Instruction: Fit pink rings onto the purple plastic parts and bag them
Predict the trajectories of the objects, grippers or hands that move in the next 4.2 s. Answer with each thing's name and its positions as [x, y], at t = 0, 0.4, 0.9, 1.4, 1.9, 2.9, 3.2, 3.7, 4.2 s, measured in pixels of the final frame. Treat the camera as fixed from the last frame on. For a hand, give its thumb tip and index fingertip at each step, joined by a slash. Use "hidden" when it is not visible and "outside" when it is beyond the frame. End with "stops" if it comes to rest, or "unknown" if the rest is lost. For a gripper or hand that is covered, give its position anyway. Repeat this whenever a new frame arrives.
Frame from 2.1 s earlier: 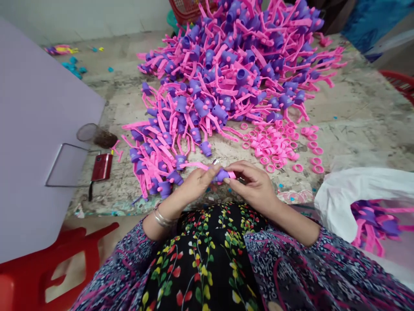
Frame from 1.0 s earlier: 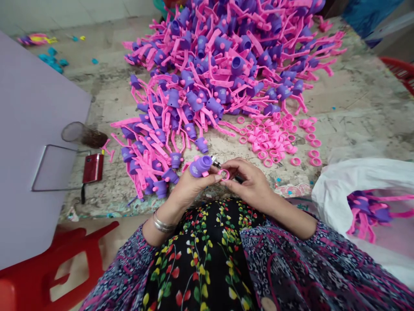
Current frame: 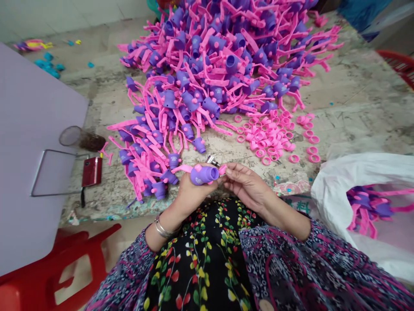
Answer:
purple plastic part with pink legs: [203, 175] [203, 173] [208, 175] [211, 176] stops
pink ring: [223, 170] [229, 171] [228, 173] [233, 174] [233, 175] [229, 175] stops
left hand: [222, 180]/[216, 172] [201, 168]/[214, 167] [209, 173]/[209, 189] [211, 175]/[220, 178] [211, 178]/[218, 173] [216, 176]/[212, 199] [216, 175]/[211, 200] [219, 176]/[213, 197] [219, 176]/[211, 195]
right hand: [225, 171]/[224, 168] [233, 177]/[230, 166] [233, 172]/[228, 167] [239, 180]/[233, 166] [239, 173]/[234, 167] [231, 180]/[231, 169] [230, 181]/[230, 170] [228, 182]/[228, 171] [227, 181]/[227, 171]

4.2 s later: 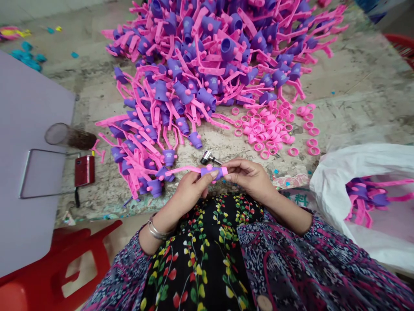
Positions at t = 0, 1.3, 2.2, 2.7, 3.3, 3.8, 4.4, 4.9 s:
purple plastic part with pink legs: [211, 173] [211, 177] [210, 177] [221, 181] [226, 183] [226, 187] [214, 175] [196, 165]
pink ring: [224, 171] [221, 174] [221, 173] [234, 183] [243, 187] [241, 190] [222, 173] [202, 158]
small hammer with black handle: [220, 162] [220, 162] [220, 162] [220, 162] [220, 162] [220, 162] [228, 169] [237, 169]
left hand: [216, 172]/[208, 192] [208, 171]/[209, 191] [209, 170]/[214, 188] [221, 171]/[215, 191] [230, 178]/[225, 181] [235, 181]/[229, 185] [209, 163]/[211, 189] [187, 152]/[202, 171]
right hand: [224, 178]/[223, 167] [217, 181]/[217, 172] [218, 179]/[216, 168] [231, 142]/[209, 159] [235, 145]/[212, 161] [232, 155]/[218, 154] [237, 170]/[239, 161] [249, 182]/[246, 172]

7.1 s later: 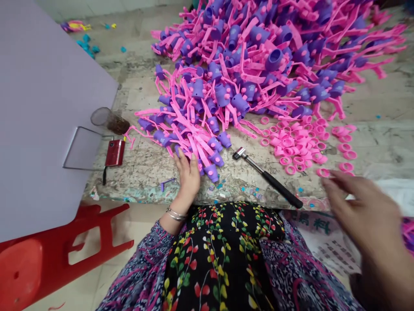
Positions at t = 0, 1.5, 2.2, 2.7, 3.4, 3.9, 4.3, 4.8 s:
purple plastic part with pink legs: hidden [247, 175] [238, 191] [240, 185] [242, 182] [234, 172] [232, 172] [230, 175]
pink ring: hidden hidden hidden [288, 169] [278, 174] [264, 181] [253, 184] [250, 189]
left hand: [193, 156]/[181, 146] [216, 182]/[217, 169] [238, 181]/[240, 190] [243, 180]/[229, 201] [244, 176]/[236, 199] [255, 187]/[250, 176] [250, 187]/[247, 179] [250, 190]/[241, 182]
right hand: [310, 181]/[308, 173] [246, 171]/[243, 166] [249, 199]/[246, 187] [291, 171]/[290, 164] [284, 175]/[277, 171] [261, 188]/[262, 185] [251, 192]/[252, 189] [252, 196]/[252, 184]

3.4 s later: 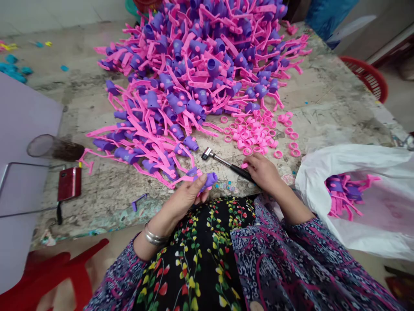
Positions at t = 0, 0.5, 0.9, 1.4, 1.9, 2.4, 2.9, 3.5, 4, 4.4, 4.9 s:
purple plastic part with pink legs: [207, 181] [199, 173] [197, 173] [195, 177] [195, 177] [202, 182] [207, 187] stops
pink ring: [245, 165] [224, 175] [217, 180] [215, 184] [218, 183] [225, 176] stops
left hand: [206, 174]/[207, 198] [218, 181]/[214, 173] [215, 183]/[212, 176] [215, 185]/[207, 181] [215, 188]/[210, 183] [204, 176]/[215, 186] [208, 185]/[214, 197] [208, 186]/[217, 196] [208, 188]/[214, 198] stops
right hand: [248, 164]/[243, 163] [222, 181]/[225, 178] [216, 188]/[217, 184] [216, 191]/[216, 180] [218, 188]/[215, 181] [229, 180]/[225, 170] [234, 181]/[226, 168] [234, 179]/[225, 167] [232, 179]/[227, 168] [235, 177]/[230, 169] [232, 178]/[226, 168]

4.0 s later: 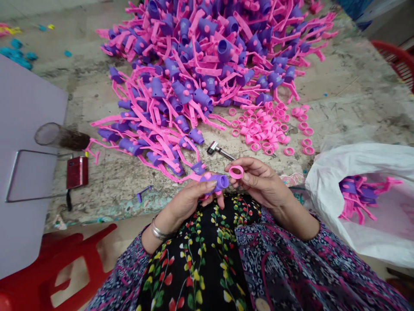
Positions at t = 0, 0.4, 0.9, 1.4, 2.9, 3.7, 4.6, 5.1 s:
pink ring: [236, 172] [237, 172] [235, 172] [236, 172] [231, 173] [228, 173] [224, 174] [225, 175]
left hand: [214, 184]/[220, 195] [216, 183]/[220, 196] [215, 182]/[221, 196] [216, 182]/[223, 196] [218, 176]/[223, 195] [220, 174]/[221, 195] [216, 174]/[210, 198] [214, 173]/[217, 195]
right hand: [241, 177]/[235, 164] [244, 175]/[239, 166] [240, 176]/[234, 165] [242, 179]/[238, 166] [235, 178]/[232, 166] [231, 179]/[229, 168] [225, 178]/[221, 170] [224, 184]/[221, 169]

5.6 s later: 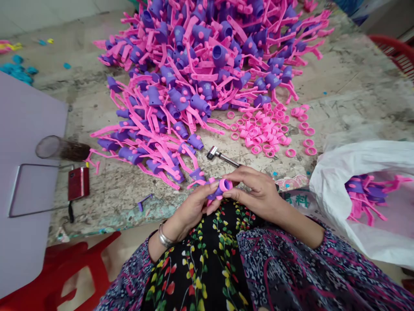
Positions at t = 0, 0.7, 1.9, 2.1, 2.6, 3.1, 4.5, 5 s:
purple plastic part with pink legs: [216, 189] [217, 191] [217, 192] [217, 192] [217, 190] [217, 190] [226, 199] [223, 200]
pink ring: [226, 185] [226, 186] [227, 186] [226, 186] [226, 185] [227, 186] [241, 202] [237, 203]
left hand: [216, 181]/[216, 204] [217, 181]/[220, 203] [218, 182]/[220, 200] [217, 182]/[220, 200] [218, 182]/[221, 198] [218, 184]/[219, 202] [236, 195]/[228, 186] [232, 195]/[228, 192]
right hand: [226, 191]/[220, 182] [225, 193]/[217, 183] [225, 191]/[220, 186] [224, 191]/[220, 186] [226, 190]/[219, 182] [226, 195]/[221, 182] [223, 173]/[212, 173] [219, 173]/[207, 178]

